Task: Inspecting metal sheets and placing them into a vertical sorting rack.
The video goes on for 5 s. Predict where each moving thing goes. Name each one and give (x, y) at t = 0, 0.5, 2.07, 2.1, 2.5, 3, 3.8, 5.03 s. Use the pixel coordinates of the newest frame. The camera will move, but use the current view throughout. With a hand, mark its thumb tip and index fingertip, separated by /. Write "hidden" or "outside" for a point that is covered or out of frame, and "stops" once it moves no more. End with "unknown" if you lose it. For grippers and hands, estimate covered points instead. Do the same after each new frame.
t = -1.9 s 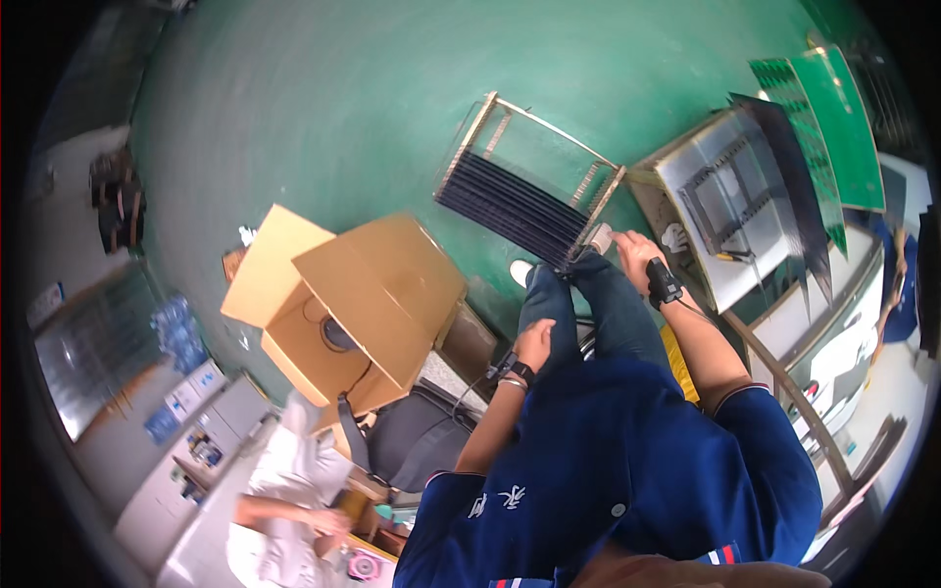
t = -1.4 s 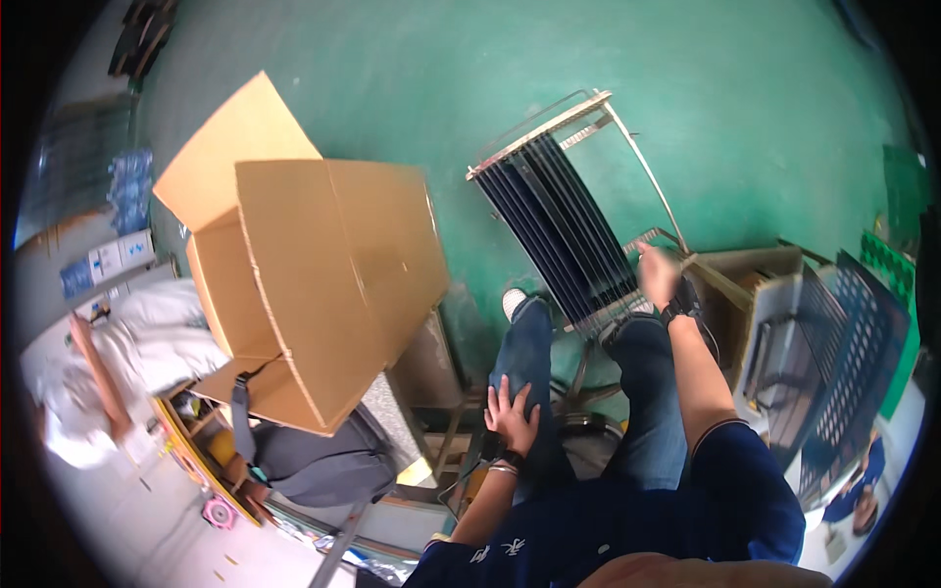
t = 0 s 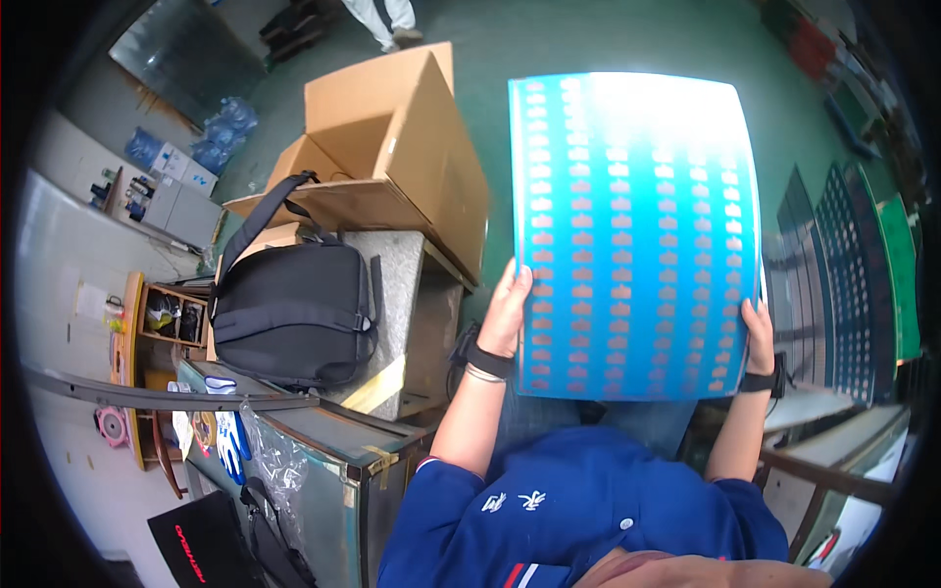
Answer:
blue metal sheet with copper patterns: (635, 238) (622, 273) (609, 266) (610, 271) (612, 295) (604, 306) (599, 309) (631, 350)
left hand: (525, 267)/(542, 255) (519, 293)/(525, 277) (494, 328)/(499, 310) (494, 329)/(498, 311) (510, 336)/(516, 318) (493, 327)/(502, 318) (467, 327)/(475, 321) (474, 310)/(491, 294)
right hand: (746, 303)/(733, 289) (723, 327)/(710, 319) (771, 305)/(761, 286) (773, 309)/(763, 288) unknown

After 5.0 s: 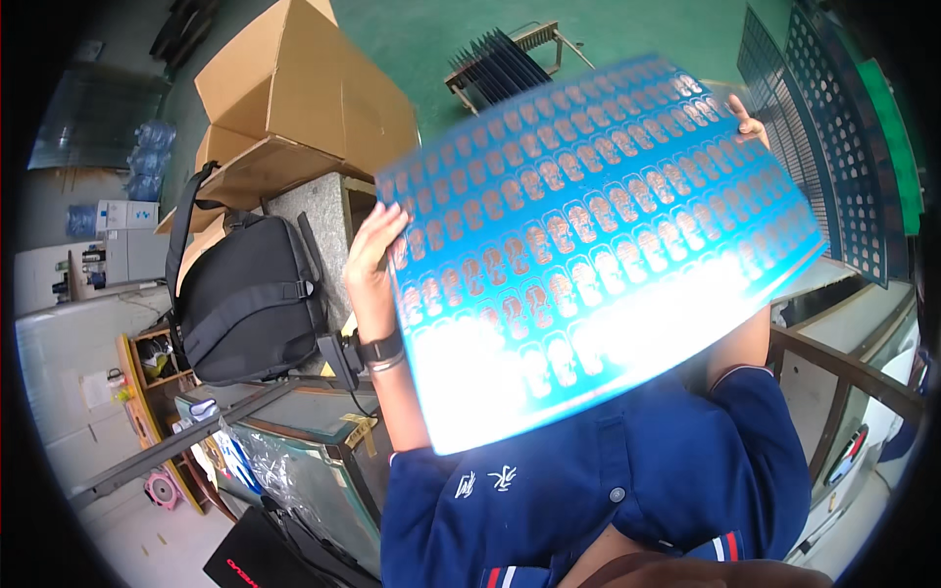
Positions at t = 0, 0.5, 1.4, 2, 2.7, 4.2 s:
blue metal sheet with copper patterns: (588, 238) (566, 218) (577, 202) (536, 192) (558, 192) (680, 46)
left hand: (394, 241)/(403, 217) (396, 238)/(374, 207) (388, 268)/(403, 249) (372, 283)/(379, 261) (401, 273)/(402, 267) (583, 227)/(589, 221)
right hand: (747, 139)/(741, 118) (749, 151)/(721, 125) (727, 149)/(702, 123) (717, 155)/(700, 140) (732, 142)/(725, 124) (725, 141)/(725, 134)

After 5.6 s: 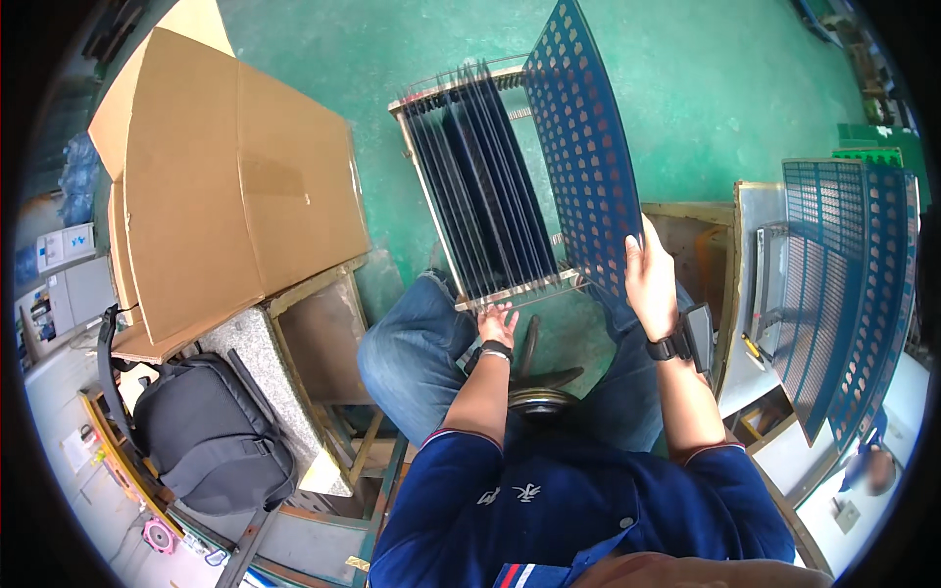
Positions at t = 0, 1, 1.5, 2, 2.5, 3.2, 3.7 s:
blue metal sheet with copper patterns: (585, 162) (547, 165) (546, 166) hidden hidden hidden hidden
blue metal sheet with copper patterns: hidden hidden (519, 176) (603, 197) (564, 365) (518, 420) (509, 418)
left hand: (491, 302)/(490, 304) (524, 346)/(530, 338) (515, 349)/(524, 338) (463, 355)/(470, 339) (391, 409)/(407, 375) (342, 432)/(355, 402) (356, 459)/(374, 432)
right hand: (633, 235)/(637, 207) (572, 210)/(570, 205) (546, 238)/(547, 220) (697, 276)/(686, 265) (743, 371)/(721, 348) (730, 399)/(685, 367) (716, 359)/(679, 331)

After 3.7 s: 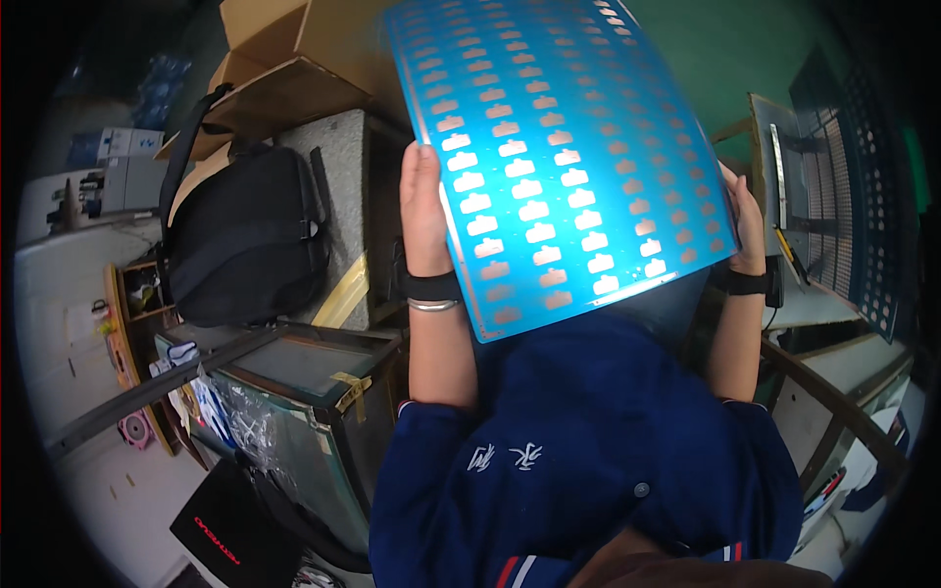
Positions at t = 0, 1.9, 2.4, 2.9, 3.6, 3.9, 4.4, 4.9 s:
blue metal sheet with copper patterns: (566, 162) (572, 80) (589, 146) (600, 183) (607, 166) (601, 152) (587, 144) (588, 162)
left hand: (426, 150)/(450, 137) (422, 189)/(444, 151) (434, 184)/(442, 155) (431, 183)/(443, 165) (403, 193)/(412, 173) (407, 203)/(403, 180) (409, 213)/(399, 189) (440, 208)/(442, 168)
right hand: (742, 175)/(708, 161) (721, 140)/(705, 114) (800, 187)/(783, 164) (778, 190)/(758, 180) (788, 177)/(750, 157) (773, 185)/(755, 177) (764, 181)/(756, 180) (755, 180)/(746, 166)

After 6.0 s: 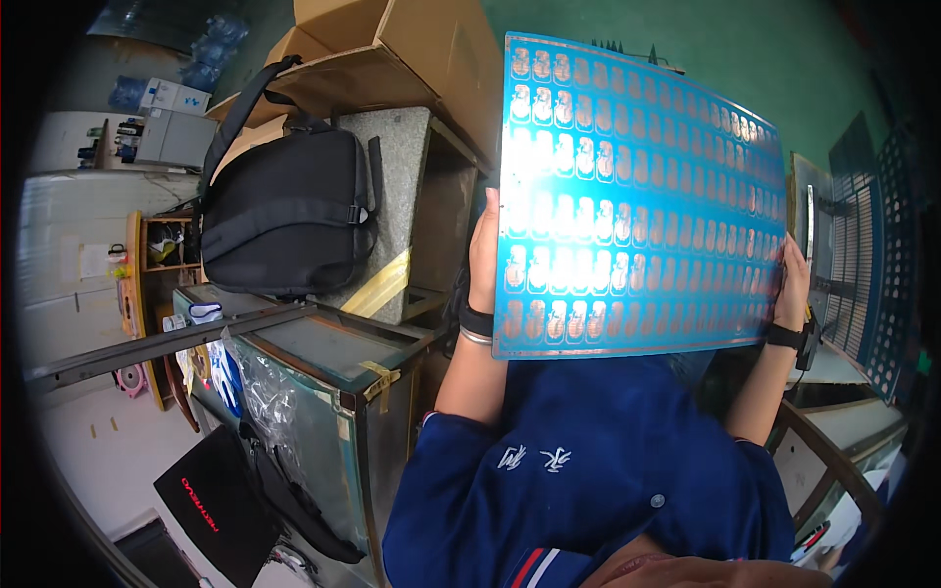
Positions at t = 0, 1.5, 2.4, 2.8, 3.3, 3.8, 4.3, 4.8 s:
blue metal sheet with copper patterns: (647, 203) (664, 220) (656, 231) (656, 233) (649, 229) (655, 192) (668, 192) (665, 188)
left hand: (485, 190)/(536, 187) (512, 171)/(549, 165) (518, 174)/(550, 175) (508, 175)/(540, 174) (520, 168)/(561, 163) (531, 172)/(560, 162) (538, 171)/(569, 163) (528, 162)/(559, 155)
right hand: (787, 244)/(781, 229) (779, 206)/(765, 185) (768, 195)/(751, 174) (763, 193)/(747, 173) (764, 200)/(752, 182) (776, 205)/(768, 184) unknown

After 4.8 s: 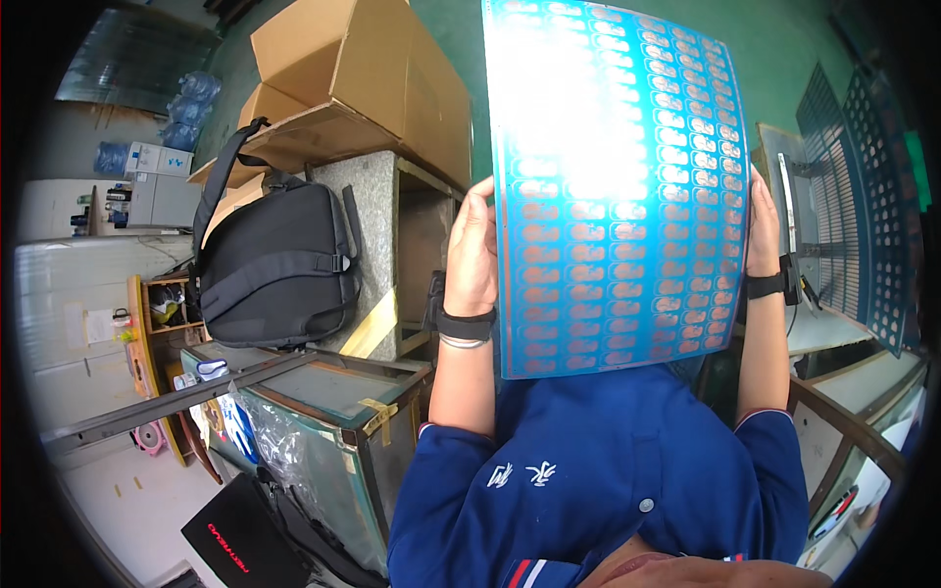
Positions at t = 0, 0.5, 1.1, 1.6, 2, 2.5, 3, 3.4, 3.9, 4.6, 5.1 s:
blue metal sheet with copper patterns: (623, 191) (651, 241) (620, 194) (676, 121) (667, 103) (660, 107) (689, 105) (642, 128) (612, 120) (621, 122) hidden
blue metal sheet with copper patterns: hidden hidden hidden hidden hidden hidden hidden hidden hidden (594, 134) (669, 117)
left hand: (479, 194)/(509, 181) (489, 189)/(489, 176) (479, 196)/(480, 176) (503, 205)/(485, 183) (486, 235)/(489, 219) (491, 242)/(498, 222) (491, 242)/(500, 226) (490, 242)/(500, 229) (492, 241)/(503, 229) (495, 243)/(505, 231) (498, 221)/(504, 212)
right hand: (755, 182)/(741, 162) (769, 165)/(768, 149) (768, 187)/(757, 160) (769, 200)/(760, 177) (715, 149)/(721, 132) (705, 152)/(709, 135) (733, 138)/(740, 122) (681, 148)/(684, 128) (642, 157)/(636, 128) (615, 185)/(617, 175) (782, 167)/(768, 163)

